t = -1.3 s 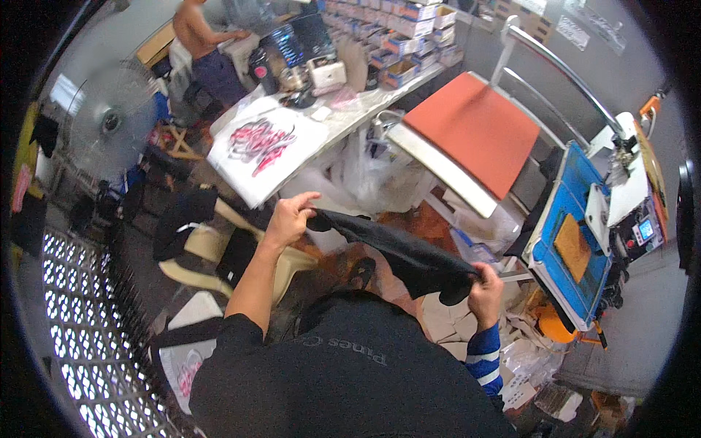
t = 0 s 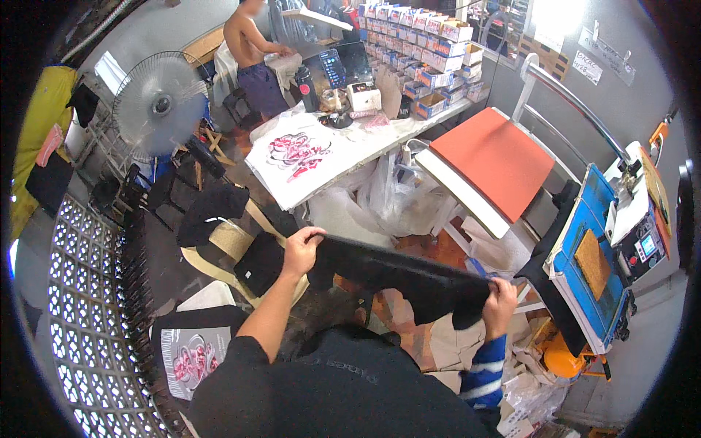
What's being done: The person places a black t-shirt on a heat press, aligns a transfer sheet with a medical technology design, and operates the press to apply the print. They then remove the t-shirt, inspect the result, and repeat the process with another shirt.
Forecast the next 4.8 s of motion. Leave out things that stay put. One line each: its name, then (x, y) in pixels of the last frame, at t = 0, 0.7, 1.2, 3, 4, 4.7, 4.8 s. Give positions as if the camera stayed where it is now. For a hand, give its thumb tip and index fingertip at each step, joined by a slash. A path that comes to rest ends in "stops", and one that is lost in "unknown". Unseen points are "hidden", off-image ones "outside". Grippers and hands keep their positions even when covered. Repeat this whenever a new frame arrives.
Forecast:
black t-shirt: (401, 278) (359, 334) (393, 265) (479, 183) (491, 174) stops
left hand: (322, 239)/(325, 233) (305, 276)/(306, 274) (341, 215)/(345, 211) (476, 100)/(472, 98) (422, 146)/(423, 145) (418, 152)/(419, 152) (414, 151)/(415, 152)
right hand: (492, 284)/(493, 281) (440, 344)/(442, 343) (483, 304)/(483, 299) (561, 166)/(563, 170) (526, 246)/(529, 248) (522, 249)/(518, 249) (526, 253)/(521, 252)

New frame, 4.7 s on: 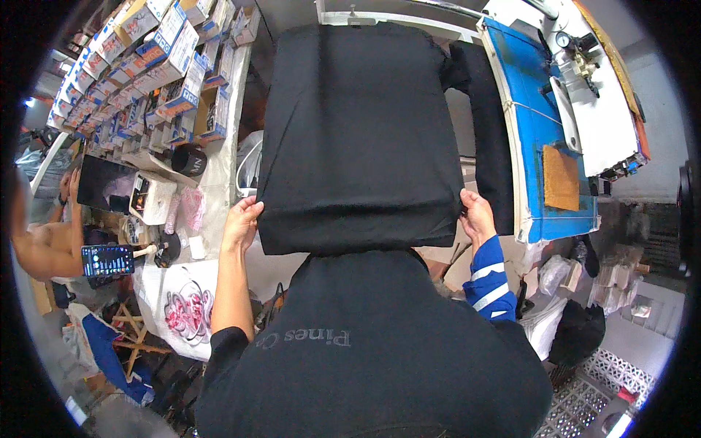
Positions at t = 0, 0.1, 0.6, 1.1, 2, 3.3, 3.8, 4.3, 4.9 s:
black t-shirt: (360, 140) (358, 138) (363, 156) (361, 165) (355, 154) (360, 128) stops
left hand: (261, 201)/(261, 196) (256, 204)/(256, 200) (248, 202)/(257, 201) (257, 227)/(261, 229) (256, 198)/(262, 198) (258, 74)/(277, 79) (271, 49)/(281, 55) (263, 50)/(254, 50) (255, 75)/(271, 86)
right hand: (461, 189)/(456, 189) (467, 187)/(459, 187) (468, 192)/(457, 194) (453, 231)/(451, 229) (467, 190)/(457, 189) (453, 64)/(444, 70) (437, 51)/(428, 55) (433, 39)/(444, 46) (445, 68)/(438, 78)

